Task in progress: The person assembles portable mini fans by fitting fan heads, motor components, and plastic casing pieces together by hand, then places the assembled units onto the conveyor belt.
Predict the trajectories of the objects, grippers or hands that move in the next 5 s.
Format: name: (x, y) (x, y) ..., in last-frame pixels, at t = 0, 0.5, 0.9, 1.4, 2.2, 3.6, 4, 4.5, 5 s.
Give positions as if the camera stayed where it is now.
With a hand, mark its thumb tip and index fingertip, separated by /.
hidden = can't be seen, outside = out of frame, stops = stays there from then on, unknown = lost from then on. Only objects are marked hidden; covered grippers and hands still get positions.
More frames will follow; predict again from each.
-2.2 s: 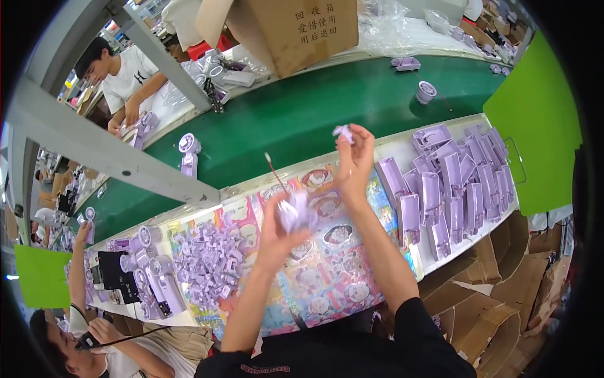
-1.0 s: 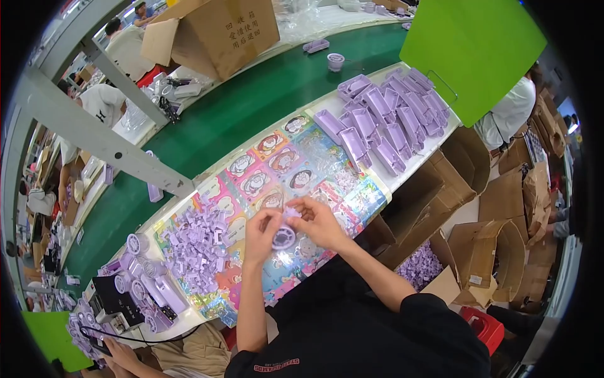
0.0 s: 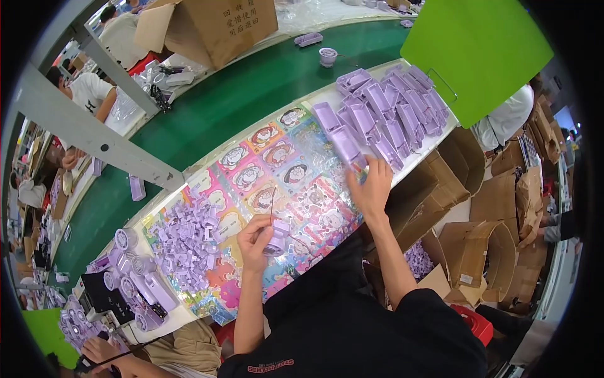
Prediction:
round purple fan head with wire: (275, 243) (274, 226) (347, 210) (330, 212) (299, 174) (160, 131) stops
small purple hinge piece: (280, 226) (273, 208) (334, 210) (308, 218) (281, 188) (166, 141) stops
purple fan handle casing: (346, 148) (283, 194) (294, 202) (294, 221) (270, 194) (170, 152) stops
round purple fan head with wire: (327, 57) (327, 57) (327, 57) (327, 57) (327, 57) (327, 57) (327, 57) (291, 67) (259, 123)
left hand: (270, 229)/(273, 223) (271, 221)/(268, 207) (287, 208)/(293, 176) (296, 235)/(297, 207) (281, 190)/(276, 179) (232, 171)/(237, 159) (305, 141)/(313, 130) (299, 83)/(295, 66) (273, 139)/(268, 122)
right hand: (348, 174)/(363, 157) (295, 256)/(295, 216) (336, 223)/(347, 191) (322, 225)/(329, 189) (311, 197)/(311, 166) (304, 200)/(307, 185) (312, 191)/(323, 171) (308, 197)/(314, 171) (309, 193)/(321, 173)

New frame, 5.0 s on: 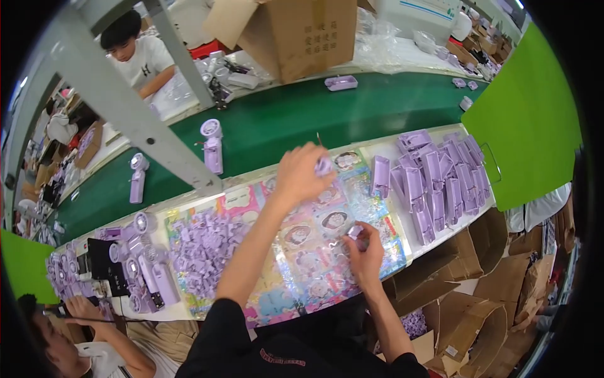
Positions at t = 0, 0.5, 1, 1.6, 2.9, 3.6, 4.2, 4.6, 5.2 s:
round purple fan head with wire: (322, 166) (287, 276) (284, 280) (269, 293) (303, 194) (305, 208) (348, 253) (365, 262) (354, 246)
small purple hinge piece: (355, 232) (347, 238) (307, 257) (295, 269) hidden (338, 208) (358, 230) (346, 249) (335, 239)
purple fan handle casing: (341, 83) (341, 83) (341, 83) (341, 83) (320, 89) (318, 173) (308, 220) (324, 238) (320, 237)
left hand: (325, 179)/(326, 160) (295, 268)/(298, 248) (297, 270)/(296, 247) (286, 273)/(279, 261) (325, 197)/(321, 197) (326, 204)/(331, 202) (342, 237)/(354, 219) (315, 244)/(332, 221) (323, 250)/(334, 224)
right hand: (342, 239)/(359, 223) (338, 248)/(346, 225) (306, 269)/(298, 249) (297, 277)/(294, 254) (317, 105)/(313, 93) (336, 207)/(334, 198) (320, 260)/(360, 230) (347, 266)/(369, 236) (350, 253)/(355, 225)

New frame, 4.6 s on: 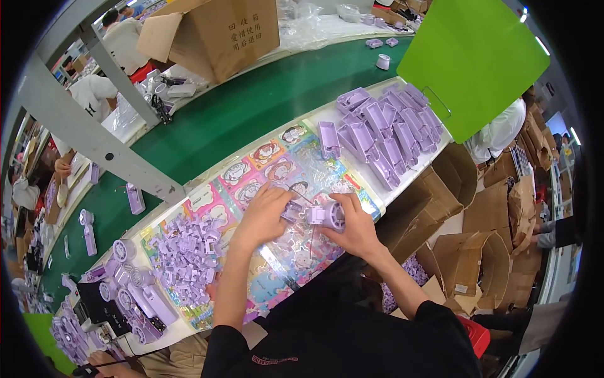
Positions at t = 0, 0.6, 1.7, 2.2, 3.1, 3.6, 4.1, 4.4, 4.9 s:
round purple fan head with wire: (333, 216) (321, 205) (289, 161) (217, 104) (201, 106) stops
small purple hinge piece: (315, 215) (299, 209) (273, 175) (218, 118) (207, 118) stops
purple fan handle casing: (290, 211) (286, 212) (262, 184) (221, 133) (213, 128) stops
small purple hinge piece: hidden hidden hidden hidden hidden hidden (196, 273) (202, 267) (207, 263)
left hand: (283, 220)/(293, 194) (293, 224)/(295, 196) (276, 183)/(269, 168) (219, 125)/(209, 120) (202, 276)/(172, 276) (209, 259)/(190, 257) (195, 262)/(193, 263) (200, 255)/(196, 258) (206, 253)/(202, 257)
right hand: (322, 231)/(333, 196) (320, 218)/(315, 188) (313, 195)/(315, 182) (308, 198)/(310, 186) (312, 189)/(310, 180) (314, 188)/(313, 177) (316, 186)/(316, 179) (320, 180)/(321, 174) (320, 176)/(321, 172)

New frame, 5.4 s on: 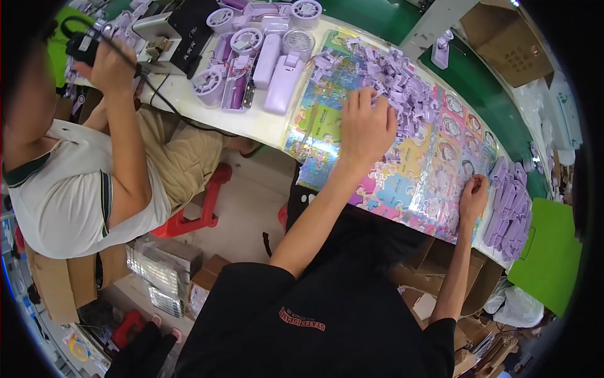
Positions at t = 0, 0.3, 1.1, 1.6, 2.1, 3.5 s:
small purple hinge piece: hidden hidden (357, 122) (358, 125) (363, 127) (343, 106)
small purple hinge piece: hidden hidden hidden (424, 123) (427, 134) (431, 134)
left hand: (391, 111)/(385, 107) (391, 110)/(385, 106) (371, 119)/(367, 116) (371, 123)/(367, 118) (377, 124)/(372, 119) (353, 106)/(347, 87)
right hand: (473, 179)/(474, 177) (474, 176)/(476, 175) (448, 169)/(456, 161) (419, 128)/(430, 117) (422, 132)/(430, 131) (428, 130)/(431, 125)

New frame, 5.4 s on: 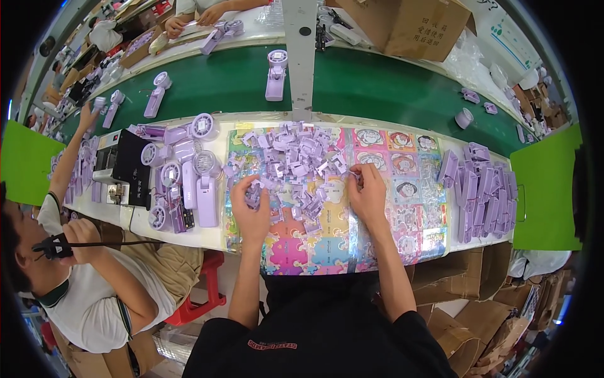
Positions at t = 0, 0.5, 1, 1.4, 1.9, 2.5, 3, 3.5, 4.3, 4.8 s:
small purple hinge piece: (253, 195) (264, 206) hidden hidden hidden (373, 189) (373, 192) stops
small purple hinge piece: hidden (354, 176) (383, 199) (389, 197) hidden hidden hidden hidden hidden hidden
left hand: (264, 192)/(253, 177) (269, 197)/(264, 186) (352, 223)/(359, 218) (362, 210)/(370, 189) (369, 210)/(387, 186) (365, 195)/(383, 175) (368, 202)/(379, 183) (366, 204)/(377, 181) stops

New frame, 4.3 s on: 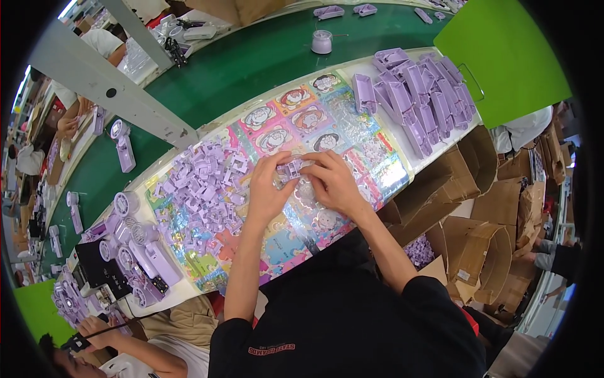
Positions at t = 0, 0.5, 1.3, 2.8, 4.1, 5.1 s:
round purple fan head with wire: (322, 42) (322, 42) (322, 42) (322, 42) (315, 118) (336, 157)
small purple hinge piece: (291, 169) (291, 169) (290, 170) (291, 167) (330, 154) (335, 147)
left hand: (296, 182)/(288, 153) (296, 181)/(287, 150) (297, 180)/(288, 152) (278, 175)/(280, 154) (310, 134)/(292, 108) (326, 149)/(326, 148)
right hand: (314, 177)/(305, 173) (315, 177)/(305, 171) (312, 175)/(305, 159) (308, 179)/(295, 157) (329, 159)/(334, 143) (337, 155)/(338, 139)

